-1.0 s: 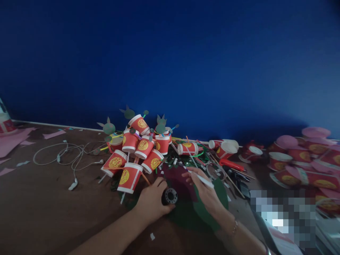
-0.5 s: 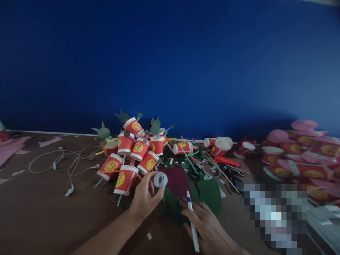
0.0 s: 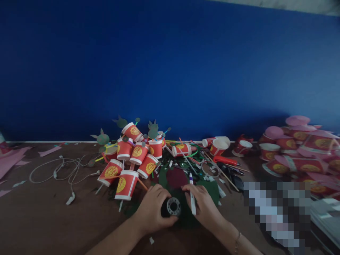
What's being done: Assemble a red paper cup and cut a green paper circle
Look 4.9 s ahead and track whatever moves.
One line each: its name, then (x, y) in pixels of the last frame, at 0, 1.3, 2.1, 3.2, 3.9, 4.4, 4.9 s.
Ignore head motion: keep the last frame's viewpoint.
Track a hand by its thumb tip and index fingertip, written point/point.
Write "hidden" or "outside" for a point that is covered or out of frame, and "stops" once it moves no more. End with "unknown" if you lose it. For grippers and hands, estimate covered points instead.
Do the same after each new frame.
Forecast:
white marker pen: (192, 196) (194, 178) (198, 194) stops
small tape roll: (173, 206) (162, 181) stops
left hand: (175, 219)/(171, 201) (168, 204)/(177, 197) (166, 202)/(175, 196) stops
right hand: (188, 194)/(182, 192) (186, 172)/(180, 172) (186, 188)/(193, 196) (184, 189)/(191, 196) (186, 186)/(191, 193) (188, 188)/(193, 194) (190, 191)/(194, 195)

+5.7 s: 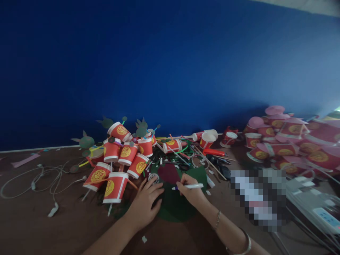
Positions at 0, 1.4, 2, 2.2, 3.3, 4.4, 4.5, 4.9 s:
right hand: (177, 182)/(182, 187) (178, 189)/(183, 193) (179, 182)/(186, 187) (180, 185)/(186, 189) (179, 180)/(185, 187) (183, 184)/(188, 187) stops

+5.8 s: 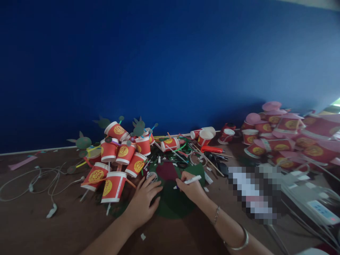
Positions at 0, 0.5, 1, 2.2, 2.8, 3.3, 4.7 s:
left hand: (156, 198)/(164, 190) (156, 197)/(164, 190) (156, 197)/(163, 190) (156, 196)/(163, 189) (154, 192)/(160, 187) stops

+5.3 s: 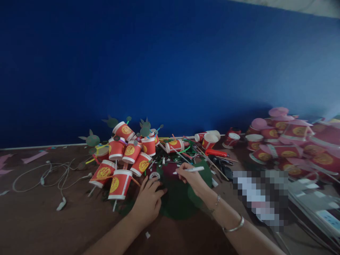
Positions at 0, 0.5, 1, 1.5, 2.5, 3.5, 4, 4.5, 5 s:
white marker pen: (189, 171) (182, 175) (181, 177) (178, 178) stops
left hand: (157, 197)/(168, 192) (153, 191)/(162, 182) (153, 193)/(163, 188) (152, 192)/(163, 190) stops
right hand: (177, 170)/(181, 173) (172, 172)/(177, 180) (168, 174)/(174, 178) (167, 176)/(172, 180) stops

